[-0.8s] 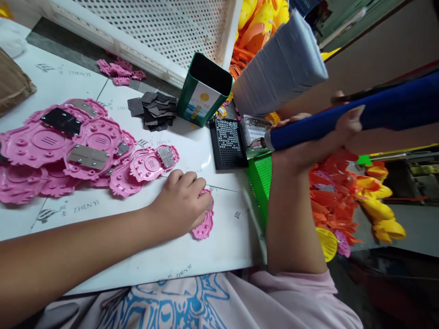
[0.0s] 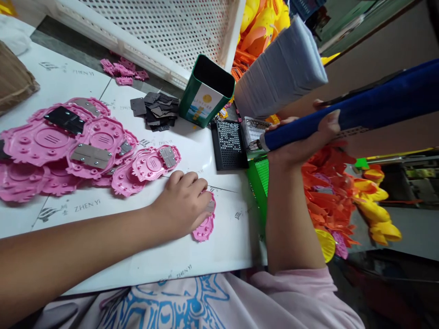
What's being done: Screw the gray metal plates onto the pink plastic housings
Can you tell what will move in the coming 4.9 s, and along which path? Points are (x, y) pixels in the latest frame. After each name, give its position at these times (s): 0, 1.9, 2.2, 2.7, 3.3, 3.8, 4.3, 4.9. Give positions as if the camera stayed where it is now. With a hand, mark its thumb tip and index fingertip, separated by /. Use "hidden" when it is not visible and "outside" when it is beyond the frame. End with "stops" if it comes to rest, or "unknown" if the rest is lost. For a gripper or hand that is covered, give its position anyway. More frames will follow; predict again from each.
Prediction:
blue electric screwdriver: (350, 111) (303, 222) (317, 219) (367, 121) (360, 113) (359, 113) (350, 143) (334, 200)
pink housing with gray plate: (204, 219) (207, 219) (206, 218) (207, 211) (209, 208) stops
left hand: (208, 210)/(204, 201) (208, 242)/(207, 203) (206, 242)/(206, 203) (205, 237)/(217, 197) (196, 218)/(211, 199) (197, 218)/(212, 200) (207, 218)/(207, 195) (209, 216)/(208, 196)
right hand: (338, 116)/(313, 108) (303, 227)/(274, 218) (414, 276)/(308, 180) (359, 122)/(341, 103) (333, 117)/(319, 104) (339, 116)/(317, 107) unknown

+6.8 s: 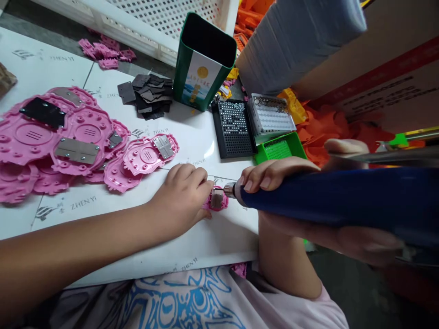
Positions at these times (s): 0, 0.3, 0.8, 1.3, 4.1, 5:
blue electric screwdriver: (340, 199) (367, 185) (409, 185) outside (385, 167) outside
pink housing with gray plate: (214, 198) (213, 198) (211, 204) (70, 135) (61, 128) (61, 128)
left hand: (206, 210)/(208, 190) (206, 212)/(209, 187) (215, 221)/(207, 191) (89, 148)/(68, 118) unknown

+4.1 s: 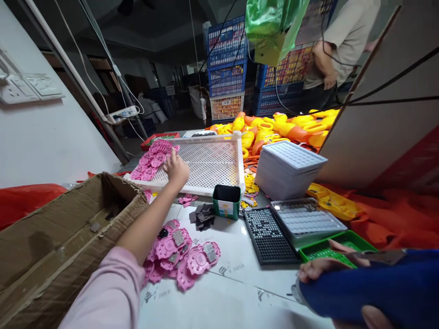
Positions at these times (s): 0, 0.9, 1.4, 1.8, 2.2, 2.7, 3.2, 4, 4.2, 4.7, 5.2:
blue electric screwdriver: (374, 291) outside outside outside outside outside outside (413, 290) (401, 289) (383, 291) (383, 290)
pink plastic housing: hidden (260, 314) (265, 316) (265, 316) (265, 316) (265, 316) (270, 317) (264, 306) stops
dark metal plate: hidden hidden hidden hidden (202, 205) (235, 248) (268, 323) (269, 320) stops
left hand: (183, 164)/(180, 157) outside (213, 216)/(211, 215) (207, 211)/(207, 214) (203, 199)/(200, 203) (238, 251)/(234, 235) (266, 314)/(273, 315) (269, 324)/(268, 318) (270, 325)/(267, 317) (272, 325)/(266, 322) (271, 324)/(268, 326)
right hand: (356, 293)/(342, 268) (375, 306)/(353, 265) (383, 304)/(355, 275) (379, 300)/(346, 285) (385, 303)/(350, 288) (388, 305)/(349, 285) (384, 304)/(350, 282) (372, 300)/(346, 245) (370, 299)/(345, 247) (370, 303)/(345, 249) (369, 299)/(342, 249)

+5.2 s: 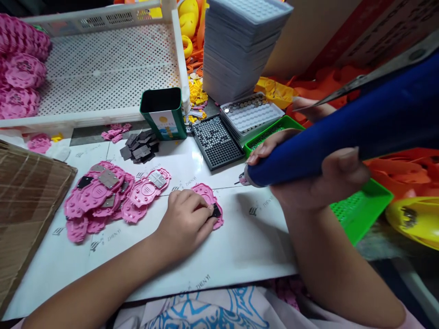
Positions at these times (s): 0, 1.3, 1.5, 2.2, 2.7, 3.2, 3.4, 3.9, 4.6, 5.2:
blue electric screwdriver: (350, 131) (337, 132) (348, 128) outside (286, 7) (305, 4) (287, 94) (253, 168) (239, 182) (263, 186)
right hand: (332, 151)/(297, 104) (325, 149)/(291, 104) (338, 151)/(297, 104) (253, 60)/(243, 85) (241, 70)/(230, 90) (277, 34)/(248, 54) unknown

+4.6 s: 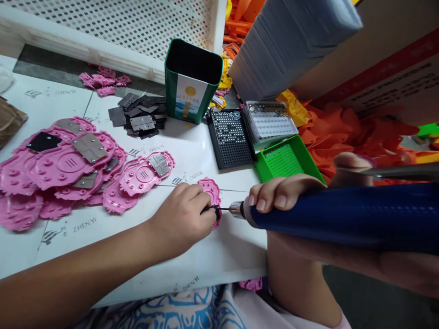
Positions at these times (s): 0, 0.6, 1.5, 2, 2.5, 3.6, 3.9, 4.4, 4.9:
blue electric screwdriver: (346, 216) (347, 219) (388, 249) (381, 242) (375, 236) (337, 219) (336, 218) (333, 216) (337, 228)
left hand: (212, 212)/(205, 219) (215, 214)/(207, 218) (220, 217)/(221, 221) (221, 219)/(218, 223) (218, 220)/(215, 218) (219, 215)/(217, 217) (217, 215)/(216, 218) (218, 215)/(214, 220) (213, 220)/(207, 222)

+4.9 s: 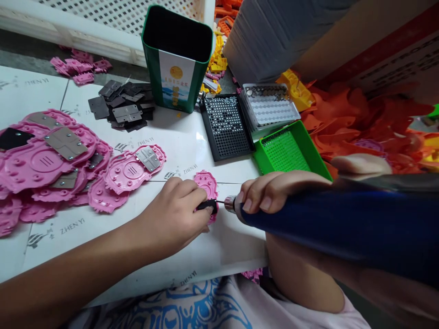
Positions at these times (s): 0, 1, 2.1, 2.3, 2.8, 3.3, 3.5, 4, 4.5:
blue electric screwdriver: (343, 228) hidden hidden (391, 181) (362, 183) hidden hidden hidden hidden
pink plastic housing: (206, 194) (208, 213) (205, 199) (206, 198) (206, 199) (205, 199) (205, 198) (209, 217) (207, 217)
dark metal plate: (209, 207) (210, 208) (208, 199) (208, 198) (209, 199) (208, 198) (208, 198) (215, 206) (216, 206)
left hand: (208, 216)/(202, 217) (196, 222)/(212, 219) (203, 210)/(207, 200) (203, 210)/(207, 201) (204, 209)/(206, 201) (210, 206)/(205, 203) (209, 210)/(204, 203) (208, 220)/(214, 198) (204, 244)/(219, 210)

